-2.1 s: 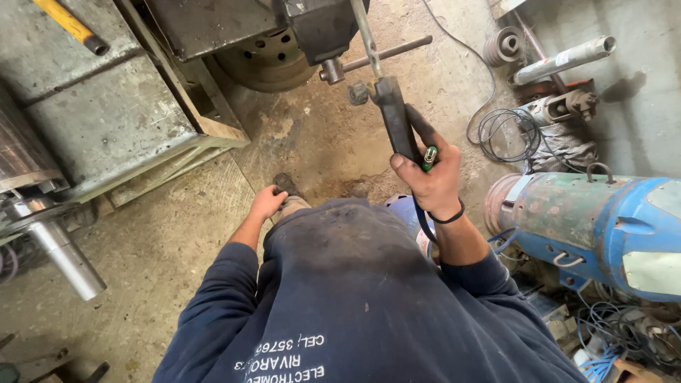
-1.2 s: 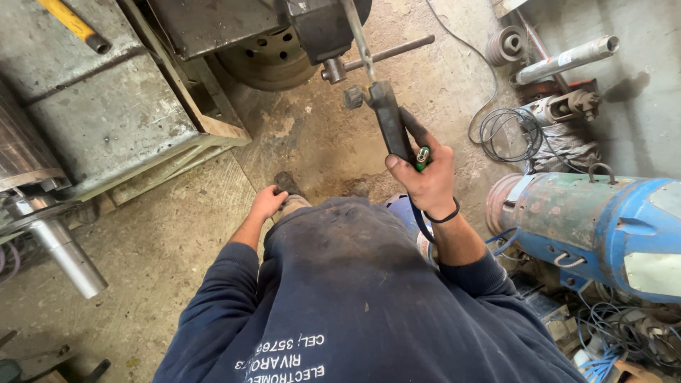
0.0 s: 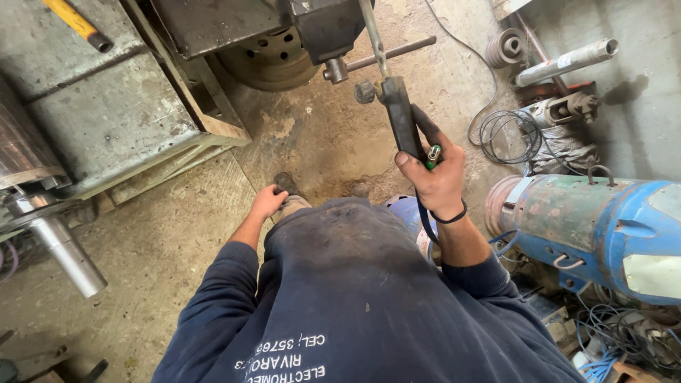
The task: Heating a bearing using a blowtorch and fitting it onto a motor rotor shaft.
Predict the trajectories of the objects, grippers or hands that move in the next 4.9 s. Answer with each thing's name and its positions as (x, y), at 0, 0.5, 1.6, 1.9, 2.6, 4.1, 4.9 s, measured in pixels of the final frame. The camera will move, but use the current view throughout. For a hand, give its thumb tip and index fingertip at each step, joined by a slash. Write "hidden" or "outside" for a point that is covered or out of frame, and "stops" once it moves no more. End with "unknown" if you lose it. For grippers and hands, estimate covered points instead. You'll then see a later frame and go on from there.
right hand: (400, 153)/(415, 110) (391, 157)/(405, 115) (400, 155)/(416, 112) (401, 153)/(415, 111) (391, 159)/(403, 118) (395, 155)/(410, 114) (405, 155)/(420, 111)

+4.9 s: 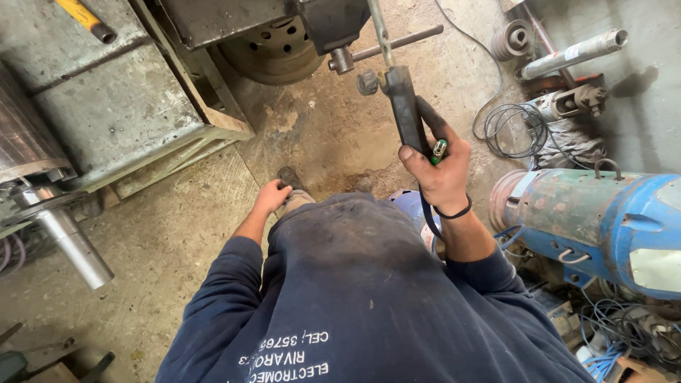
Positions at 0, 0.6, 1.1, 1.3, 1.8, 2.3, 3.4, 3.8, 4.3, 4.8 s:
blowtorch with black handle: (399, 84) (397, 84) (385, 88) (389, 89) (399, 85) (394, 86) (395, 84) (399, 81) (386, 85) (392, 86)

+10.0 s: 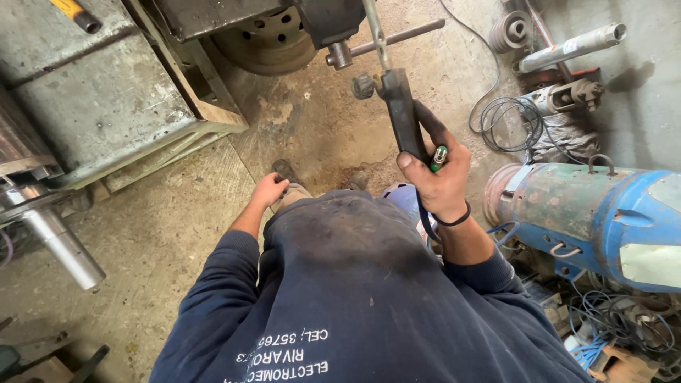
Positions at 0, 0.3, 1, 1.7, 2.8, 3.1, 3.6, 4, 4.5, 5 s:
blowtorch with black handle: (396, 86) (404, 82) (388, 90) (388, 84) (399, 79) (390, 85) (503, 114) (530, 117) (503, 114) (379, 113)
green lighter: (438, 159) (444, 155) (430, 156) (431, 151) (439, 149) (432, 153) (527, 196) (552, 195) (537, 185) (435, 164)
left hand: (288, 181)/(285, 183) (288, 180)/(284, 182) (288, 179)/(284, 183) (288, 181)/(285, 184) (286, 182)/(281, 182) (288, 182)/(284, 183) (350, 72)/(325, 3) (346, 15)/outside (314, 39)/outside (258, 187)/(263, 198)
right hand: (402, 153)/(418, 107) (409, 150)/(427, 105) (397, 153)/(411, 109) (397, 149)/(410, 104) (406, 147)/(421, 101) (399, 150)/(412, 105) (492, 189)/(509, 141) (526, 187)/(538, 141) (509, 185)/(516, 140) (405, 170)/(407, 128)

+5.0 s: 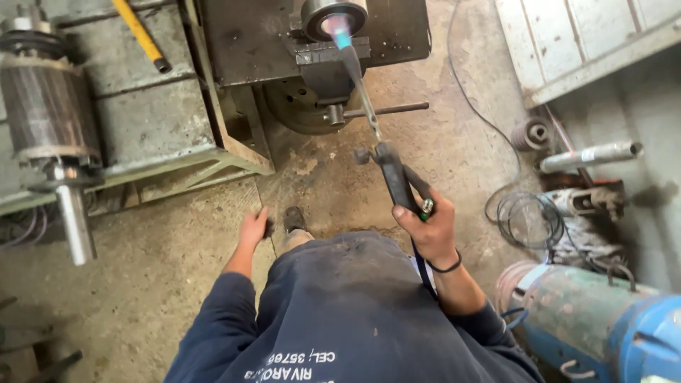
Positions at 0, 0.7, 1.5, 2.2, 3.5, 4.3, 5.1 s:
blowtorch with black handle: (385, 155) (383, 147) (388, 144) stops
green lighter: (426, 210) (411, 206) (414, 207) (417, 205) (415, 209) (413, 203) (417, 208)
left hand: (268, 207)/(270, 219) (280, 201)/(280, 203) (278, 207)/(278, 209) stops
right hand: (397, 209)/(407, 174) (383, 199)/(401, 166) (385, 199)/(404, 166) (389, 195)/(410, 164) (386, 198)/(407, 165) (384, 192)/(404, 161) (387, 198)/(408, 165)

